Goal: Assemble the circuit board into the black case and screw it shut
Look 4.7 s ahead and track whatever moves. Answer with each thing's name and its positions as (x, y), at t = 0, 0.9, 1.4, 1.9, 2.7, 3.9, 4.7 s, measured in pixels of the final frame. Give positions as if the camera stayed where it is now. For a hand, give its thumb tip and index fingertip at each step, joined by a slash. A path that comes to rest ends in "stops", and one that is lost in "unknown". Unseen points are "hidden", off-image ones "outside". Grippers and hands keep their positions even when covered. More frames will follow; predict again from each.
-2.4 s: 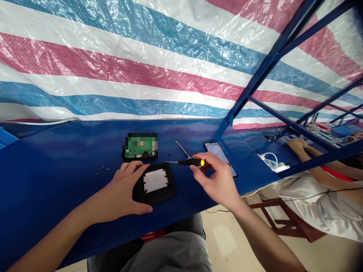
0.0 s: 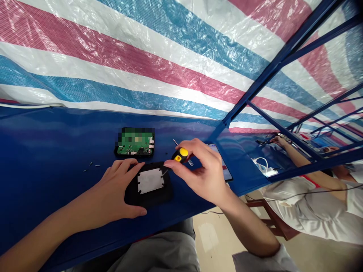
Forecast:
black and yellow screwdriver: (177, 159) (183, 154) (182, 154) (178, 153) (172, 156) (207, 159) (216, 166)
black case cover with white label: (151, 183) (151, 183) (151, 183) (151, 183) (151, 183) (150, 187) (157, 191)
left hand: (145, 203)/(145, 162) (147, 204)/(145, 162) (146, 203)/(145, 163) (145, 204)/(144, 163) (145, 204)/(144, 163) (155, 205)/(132, 169) (164, 208)/(138, 176)
right hand: (167, 164)/(175, 154) (189, 147)/(191, 138) (188, 149)/(189, 138) (184, 149)/(180, 133) (164, 162)/(167, 150) (208, 152)/(210, 139) (216, 159)/(219, 148)

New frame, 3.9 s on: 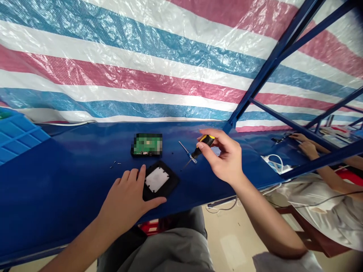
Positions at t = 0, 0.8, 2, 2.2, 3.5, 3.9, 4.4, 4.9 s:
black and yellow screwdriver: (199, 150) (208, 157) (161, 153) (161, 153) (157, 153) (157, 154) (155, 150) (159, 149)
black case cover with white label: (159, 181) (165, 184) (169, 178) stops
left hand: (164, 195)/(145, 166) (171, 197)/(149, 171) (163, 196)/(161, 163) stops
right hand: (200, 145)/(200, 134) (209, 151)/(209, 141) (155, 159)/(154, 148) (156, 158)/(153, 148) (161, 155)/(148, 146) (156, 159)/(150, 152) (157, 154)/(148, 141) (161, 148)/(153, 137)

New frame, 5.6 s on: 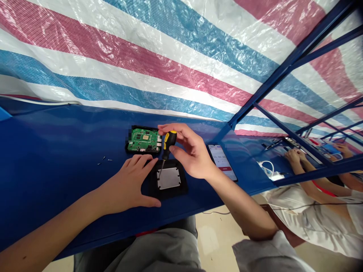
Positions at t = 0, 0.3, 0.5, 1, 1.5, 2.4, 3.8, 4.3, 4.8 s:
black and yellow screwdriver: (167, 149) (165, 149) (166, 147) (169, 149) (170, 150) (172, 147) (173, 143) (170, 147) (169, 142)
left hand: (160, 201)/(159, 160) (161, 201)/(158, 159) (161, 201)/(158, 160) (161, 199)/(158, 160) (161, 200)/(159, 161) (161, 197)/(157, 160) (156, 195)/(156, 156) (160, 196)/(157, 156) (157, 196)/(156, 156)
right hand: (169, 146)/(162, 133) (168, 147)/(158, 132) (163, 150)/(160, 136) (170, 149)/(163, 131) (169, 152)/(161, 136) (168, 150)/(166, 138) (174, 140)/(174, 123) (171, 143)/(167, 133) (165, 144)/(165, 129)

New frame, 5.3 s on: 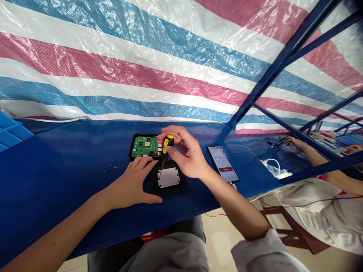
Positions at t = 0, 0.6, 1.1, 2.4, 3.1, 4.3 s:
right hand: (167, 147)/(161, 134) (163, 150)/(161, 138) (162, 151)/(162, 138) (158, 154)/(159, 141) (159, 153)/(157, 142) (166, 148)/(159, 133)

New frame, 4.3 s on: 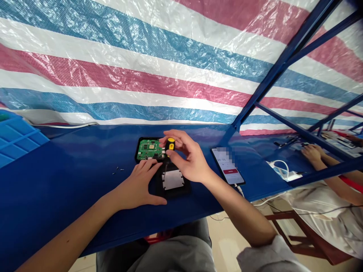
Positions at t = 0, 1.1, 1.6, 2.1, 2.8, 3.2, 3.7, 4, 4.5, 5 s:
right hand: (169, 151)/(162, 136) (162, 155)/(160, 142) (171, 149)/(162, 137) (166, 153)/(163, 144) (173, 150)/(163, 140) (170, 150)/(164, 137) (168, 151)/(163, 141) (167, 151)/(157, 144) (163, 154)/(161, 143) (169, 149)/(164, 136)

